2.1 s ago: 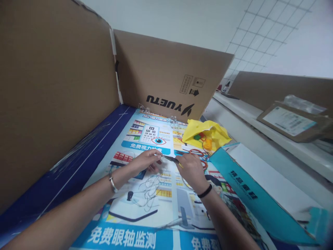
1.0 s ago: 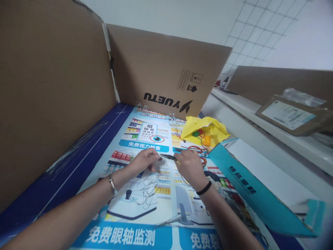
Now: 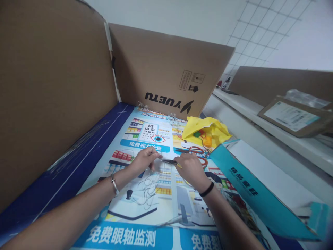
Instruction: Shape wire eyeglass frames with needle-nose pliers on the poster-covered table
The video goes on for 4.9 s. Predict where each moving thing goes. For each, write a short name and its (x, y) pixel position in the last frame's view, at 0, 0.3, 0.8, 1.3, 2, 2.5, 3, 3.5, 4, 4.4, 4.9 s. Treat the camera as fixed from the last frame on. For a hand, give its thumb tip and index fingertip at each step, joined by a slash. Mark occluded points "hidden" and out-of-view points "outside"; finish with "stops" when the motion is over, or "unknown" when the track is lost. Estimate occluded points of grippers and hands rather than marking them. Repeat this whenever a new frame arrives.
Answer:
right hand: (176, 164)/(176, 164) (176, 164)/(176, 165) (177, 164)/(177, 162) (175, 163)/(176, 162) (175, 163)/(176, 165) (178, 158)/(178, 158) (178, 158)/(178, 158) (178, 159)/(177, 160) (180, 158)/(180, 160) (180, 158)/(180, 160) (176, 159)/(177, 161)

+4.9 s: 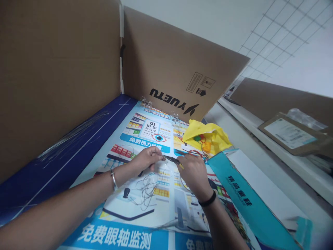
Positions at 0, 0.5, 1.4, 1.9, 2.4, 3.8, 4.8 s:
thin silver wire eyeglass frame: (161, 163) (160, 165) (156, 165) (155, 166) (158, 168) (156, 163) (155, 163)
left hand: (164, 157)/(161, 157) (162, 159)/(160, 158) (161, 158)/(157, 155) (160, 160)/(157, 156) (160, 159)/(155, 154) stops

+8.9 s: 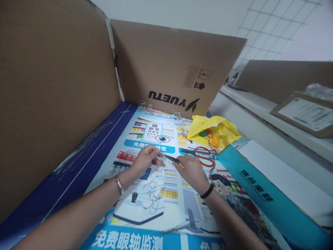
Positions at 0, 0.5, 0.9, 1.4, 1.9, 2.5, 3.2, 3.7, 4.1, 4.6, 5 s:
needle-nose pliers with yellow-black handles: (177, 161) (176, 161) (175, 161) (175, 160) (174, 161) (174, 162) (176, 172) (170, 177) (172, 175) (175, 176) (177, 175)
thin silver wire eyeglass frame: (161, 160) (161, 162) (161, 162) (161, 163) (160, 165) (160, 162) (155, 157) (155, 158) (158, 160) (155, 157) (151, 154)
left hand: (161, 149)/(158, 153) (162, 152)/(159, 154) (162, 154)/(158, 155) (163, 154)/(158, 153) (163, 156)/(158, 154) (162, 157)/(159, 155) (154, 149)/(152, 148) (154, 149)/(153, 149) (157, 152)/(156, 151) (152, 148)/(152, 147) (147, 144)/(146, 142)
right hand: (175, 163)/(178, 162) (175, 163)/(179, 163) (176, 163)/(179, 162) (177, 161)/(179, 161) (177, 162)/(178, 162) (175, 164)/(177, 163) (175, 174)/(179, 173) (169, 179)/(174, 179) (172, 178)/(177, 179) (176, 179)/(180, 179) (178, 177)/(183, 176)

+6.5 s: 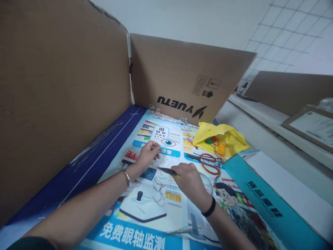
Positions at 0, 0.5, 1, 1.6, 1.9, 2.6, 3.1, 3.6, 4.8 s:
needle-nose pliers with yellow-black handles: (172, 172) (176, 168) (180, 168) (179, 169) (186, 163) (187, 161) stops
thin silver wire eyeglass frame: (159, 160) (160, 161) (160, 156) (160, 157) (164, 160) (170, 169) (169, 168) (170, 167) (173, 167)
left hand: (161, 148)/(159, 148) (161, 148)/(160, 149) (158, 146)/(156, 145) (157, 146)/(156, 145) (161, 150)/(161, 150) (169, 164)/(170, 162) (167, 163)/(169, 160) (168, 162)/(168, 160) (174, 161)/(171, 160)
right hand: (174, 173)/(172, 172) (183, 167)/(180, 165) (185, 166)/(184, 169) (180, 170)/(181, 171) (186, 163)/(185, 163) (192, 160)/(190, 160) (191, 161)/(189, 161) (186, 163)/(186, 162) (186, 161)/(187, 160)

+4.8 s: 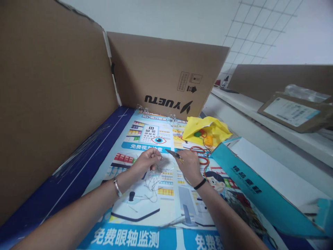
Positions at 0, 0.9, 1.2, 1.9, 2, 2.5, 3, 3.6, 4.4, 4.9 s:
needle-nose pliers with yellow-black handles: (176, 155) (180, 154) (173, 157) (171, 159) (171, 159) (171, 160) stops
right hand: (176, 156)/(176, 155) (180, 155)/(178, 153) (176, 157)/(175, 154) (176, 158)/(174, 156) (176, 158)/(174, 156) (176, 158)/(176, 159) (173, 162)/(176, 161) stops

